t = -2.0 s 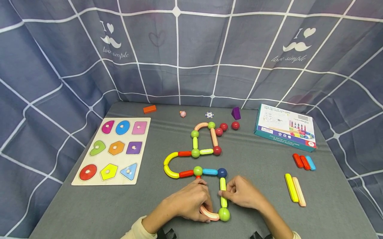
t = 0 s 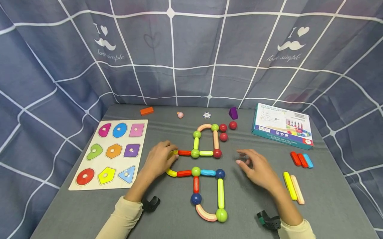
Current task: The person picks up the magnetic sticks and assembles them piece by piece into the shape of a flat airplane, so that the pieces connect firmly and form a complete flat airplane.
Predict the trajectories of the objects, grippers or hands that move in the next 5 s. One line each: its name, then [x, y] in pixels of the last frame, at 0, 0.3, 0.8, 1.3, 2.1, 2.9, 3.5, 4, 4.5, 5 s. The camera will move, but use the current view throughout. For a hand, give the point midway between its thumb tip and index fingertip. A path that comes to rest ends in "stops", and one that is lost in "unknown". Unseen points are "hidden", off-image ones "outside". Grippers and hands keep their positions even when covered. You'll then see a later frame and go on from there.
long peach magnetic stick: [297, 190] [297, 190] [297, 190] [269, 176] [232, 158] stops
long yellow magnetic stick: [290, 186] [290, 186] [290, 186] [290, 186] [290, 186] [288, 185] [241, 169] [236, 170] [234, 174] [234, 174]
left hand: [177, 155] [191, 164] [207, 175] [207, 176] [207, 176] [207, 176] [207, 176] [208, 177] [221, 178] [222, 179]
right hand: [238, 158] [286, 165] [292, 177] [236, 158] [224, 157] [282, 177] [247, 162] [243, 167] [241, 171] [226, 142]

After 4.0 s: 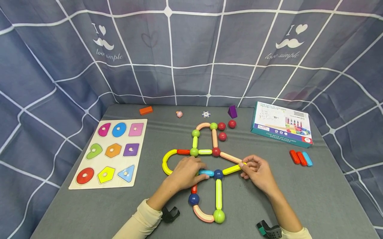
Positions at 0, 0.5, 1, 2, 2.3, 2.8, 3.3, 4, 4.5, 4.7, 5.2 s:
magnetic stick and ball airplane assembly: [199, 166] [198, 167] [197, 167] [198, 167] [197, 167] [197, 168] [197, 168] [197, 168] [186, 168] [183, 167] [182, 167]
long yellow magnetic stick: [234, 169] [232, 172] [233, 173] [233, 173] [233, 173] [233, 173] [233, 173] [233, 173] [219, 173] [215, 174] hidden
red magnetic ball: [223, 137] [223, 137] [223, 137] [252, 162] [249, 167] [248, 169] [248, 169] [247, 166] [233, 166] [230, 165] [227, 165]
left hand: [207, 176] [219, 177] [221, 178] [221, 178] [220, 178] [229, 168] [232, 161] [229, 160] [230, 165] [230, 166] [228, 169]
right hand: [241, 166] [240, 170] [225, 141] [249, 164] [247, 168] [246, 170] [245, 170] [244, 168] [231, 167] [229, 166] [261, 153]

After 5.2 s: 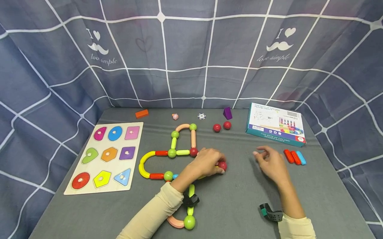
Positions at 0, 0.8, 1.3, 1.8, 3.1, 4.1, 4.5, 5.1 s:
red magnetic ball: [227, 125] [227, 125] [227, 125] [227, 125] [239, 148] [238, 154] stops
short red magnetic stick: [289, 156] [241, 156] [231, 158] stops
short red magnetic stick: [296, 157] [296, 157] [296, 157] [296, 157] [296, 157] [296, 157] [293, 155] [269, 158]
right hand: [256, 153] [240, 159] [230, 158] [231, 134] [237, 149] [291, 149] [296, 156] [268, 162]

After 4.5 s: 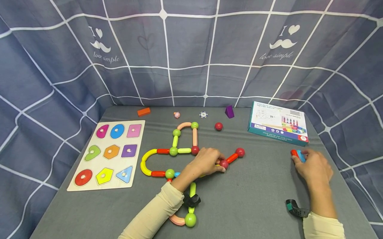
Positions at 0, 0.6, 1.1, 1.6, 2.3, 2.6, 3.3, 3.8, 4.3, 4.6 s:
red magnetic ball: [218, 126] [218, 126] [218, 126] [218, 126] [223, 134] [229, 140] [246, 179] stops
short red magnetic stick: [295, 155] [271, 157] [235, 173] stops
short blue magnetic stick: [301, 156] [301, 156] [301, 156] [301, 156] [301, 156] [301, 156] [301, 156] [291, 155] [283, 154] [255, 159]
right hand: [299, 156] [270, 161] [235, 176] [232, 151] [220, 136] [226, 142] [243, 184] [276, 154] [286, 156] [255, 156]

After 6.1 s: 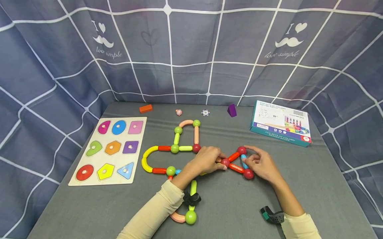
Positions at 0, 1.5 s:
magnetic stick and ball airplane assembly: [183, 164] [207, 163]
red magnetic ball: [225, 163] [248, 160]
red magnetic ball: [242, 151] [264, 149]
red magnetic ball: [248, 174] [272, 171]
short red magnetic stick: [234, 156] [257, 154]
short red magnetic stick: [236, 168] [260, 165]
short blue magnetic stick: [244, 161] [267, 159]
left hand: [226, 165] [175, 149]
right hand: [243, 155] [269, 154]

